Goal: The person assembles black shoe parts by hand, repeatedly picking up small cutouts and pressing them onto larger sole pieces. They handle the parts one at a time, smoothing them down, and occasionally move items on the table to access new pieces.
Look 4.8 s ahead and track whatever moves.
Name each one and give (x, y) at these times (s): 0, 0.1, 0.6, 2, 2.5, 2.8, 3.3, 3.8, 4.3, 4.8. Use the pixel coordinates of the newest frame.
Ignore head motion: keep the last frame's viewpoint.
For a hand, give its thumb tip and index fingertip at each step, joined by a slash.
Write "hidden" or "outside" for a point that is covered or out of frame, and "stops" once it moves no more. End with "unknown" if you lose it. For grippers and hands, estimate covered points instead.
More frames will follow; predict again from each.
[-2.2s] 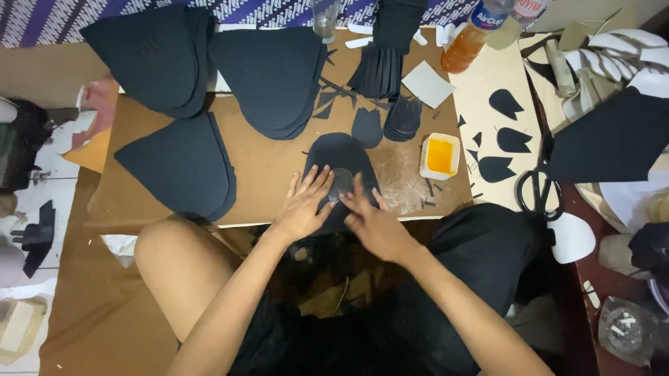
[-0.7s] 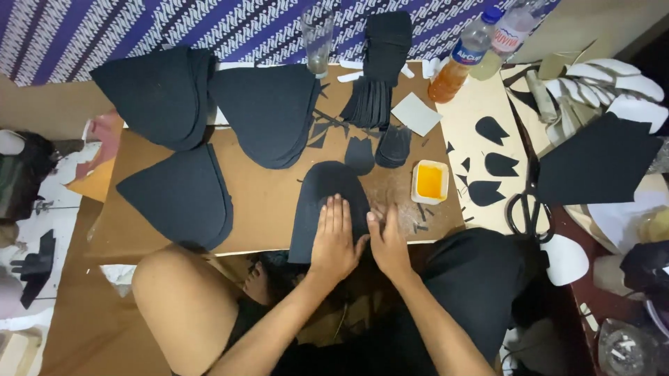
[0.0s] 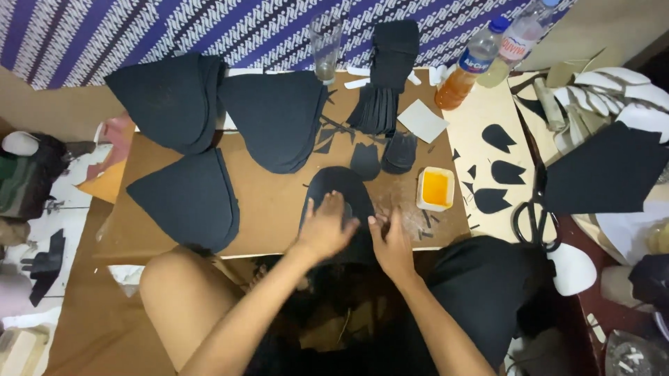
black rounded shoe panel with attached patch: (338, 216) (338, 216) (337, 218) (330, 227) (328, 232) (314, 242) (119, 81) (166, 92) (158, 97) (158, 97)
left hand: (354, 214)/(337, 191) (322, 196)/(309, 182) (335, 207)/(319, 196) (354, 224)/(341, 197) (311, 237)/(281, 219) (317, 264)/(309, 248) (116, 94)/(112, 68) (188, 137)/(173, 118) (241, 127)/(229, 129) (270, 130)/(237, 112)
right hand: (371, 218)/(392, 200) (371, 217)/(393, 199) (365, 216)/(395, 196) (361, 252)/(398, 231) (352, 260)/(388, 224) (342, 266)/(386, 225) (379, 240)/(408, 215) (382, 232)/(402, 210) (416, 214)/(429, 188) (411, 192)/(429, 183)

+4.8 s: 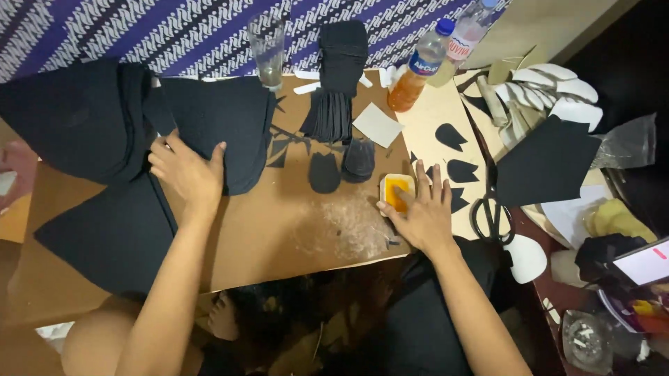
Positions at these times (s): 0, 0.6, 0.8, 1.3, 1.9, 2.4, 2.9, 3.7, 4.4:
black rounded shoe panel: (217, 127) (275, 193) (290, 239) (298, 218) (301, 231) (310, 227) (300, 229) stops
left hand: (217, 148)/(173, 132) (273, 207)/(250, 190) (290, 246)/(274, 232) (295, 233)/(282, 215) (277, 227)/(250, 178) (293, 227)/(289, 201) (282, 230)/(283, 208) (283, 231)/(283, 208) (282, 246)/(270, 204)
right hand: (378, 206)/(395, 193) (400, 204)/(408, 204) (402, 208)/(409, 209) (403, 205)/(410, 208) (404, 203)/(409, 214) (408, 203)/(413, 222) (314, 233)/(299, 219) (309, 233)/(298, 221) (314, 246)/(294, 245)

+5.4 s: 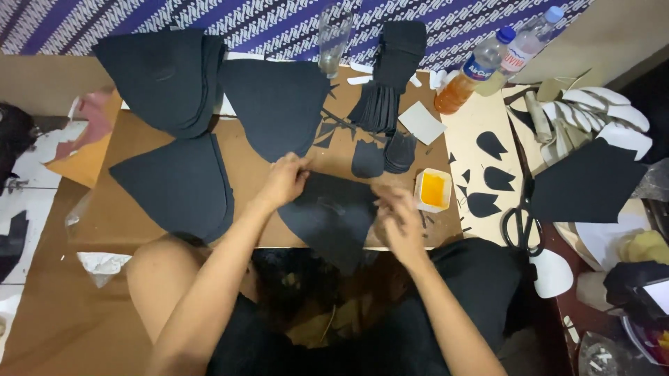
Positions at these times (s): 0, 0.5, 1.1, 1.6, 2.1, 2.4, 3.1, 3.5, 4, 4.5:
black rounded shoe panel: (331, 214) (325, 213) (326, 210) (324, 213) (322, 213) (319, 201) (331, 211) stops
left hand: (309, 174)/(308, 171) (292, 208)/(267, 192) (295, 208)/(275, 184) (295, 203)/(289, 170) (306, 214)/(284, 182) (300, 193)/(297, 173) (310, 205)/(312, 183) (312, 204)/(316, 186) stops
right hand: (381, 209)/(373, 190) (327, 224)/(315, 203) (330, 224)/(316, 211) (333, 223)/(318, 214) (421, 198)/(425, 176) (424, 203)/(433, 192) (432, 198)/(441, 210) (339, 218)/(329, 195) (338, 213)/(320, 202) (342, 223)/(321, 214)

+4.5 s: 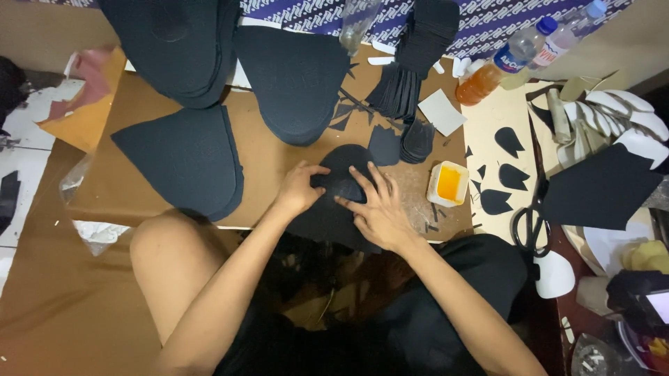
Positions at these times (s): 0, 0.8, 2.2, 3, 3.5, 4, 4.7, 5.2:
black rounded shoe panel: (339, 200) (339, 199) (336, 198) (336, 197) (337, 196) (347, 187) (338, 197) (339, 198)
left hand: (322, 189)/(330, 172) (323, 189)/(331, 173) (324, 189)/(330, 172) (323, 189)/(329, 172) (324, 190)/(331, 173) (324, 172)/(326, 162) (312, 179)/(303, 162) (313, 181)/(307, 164)
right hand: (357, 213)/(336, 202) (365, 220)/(344, 205) (356, 207)/(342, 188) (360, 205)/(344, 186) (363, 206)/(351, 187) (479, 200)/(502, 174) (504, 179)/(523, 162) (489, 195)/(517, 174)

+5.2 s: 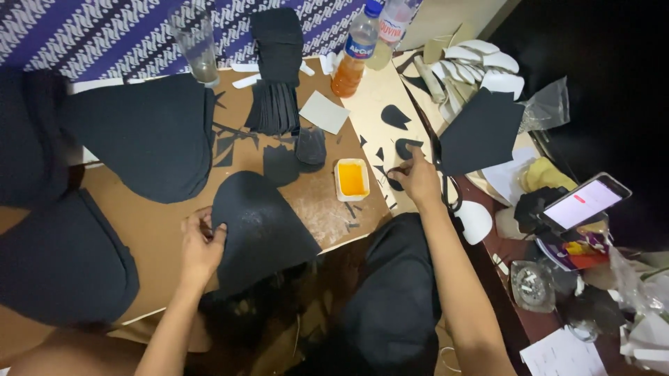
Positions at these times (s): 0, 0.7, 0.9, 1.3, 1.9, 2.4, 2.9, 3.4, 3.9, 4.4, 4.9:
small black tulip-shaped cutout: (394, 116) (389, 113) (389, 113) (337, 150) (259, 247) (259, 229) stops
left hand: (220, 226)/(207, 211) (217, 226)/(206, 211) (217, 226)/(208, 212) (224, 214)/(212, 202) (248, 243)/(246, 241) (243, 226)/(242, 231) (246, 224)/(242, 232) (247, 226)/(243, 233) (244, 225)/(232, 227) (237, 223)/(241, 215) (249, 228)/(243, 217)
right hand: (392, 175)/(407, 147) (381, 119)/(399, 99) (388, 118)/(395, 96) (359, 139)/(367, 109) (265, 237)/(273, 211) (264, 219)/(278, 200) (266, 213)/(282, 197) (266, 212)/(282, 196) (267, 214)/(285, 197) (266, 208)/(261, 185) (259, 222)/(257, 188)

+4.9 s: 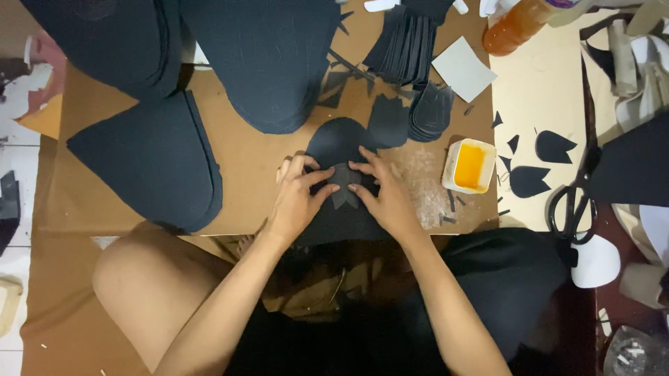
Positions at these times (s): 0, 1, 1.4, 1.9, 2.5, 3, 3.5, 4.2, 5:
left hand: (337, 185)/(333, 171) (336, 204)/(334, 172) (347, 223)/(347, 183) (350, 218)/(348, 185) (327, 189)/(339, 163) (335, 186)/(337, 167) (338, 192)/(342, 169) (352, 215)/(348, 177) (380, 232)/(362, 184)
right hand: (351, 185)/(361, 146) (354, 203)/(354, 162) (343, 215)/(358, 175) (333, 214)/(351, 161) (382, 219)/(402, 178) (369, 204)/(381, 167) (357, 205)/(369, 162) (352, 197)/(361, 158) (379, 185)/(408, 152)

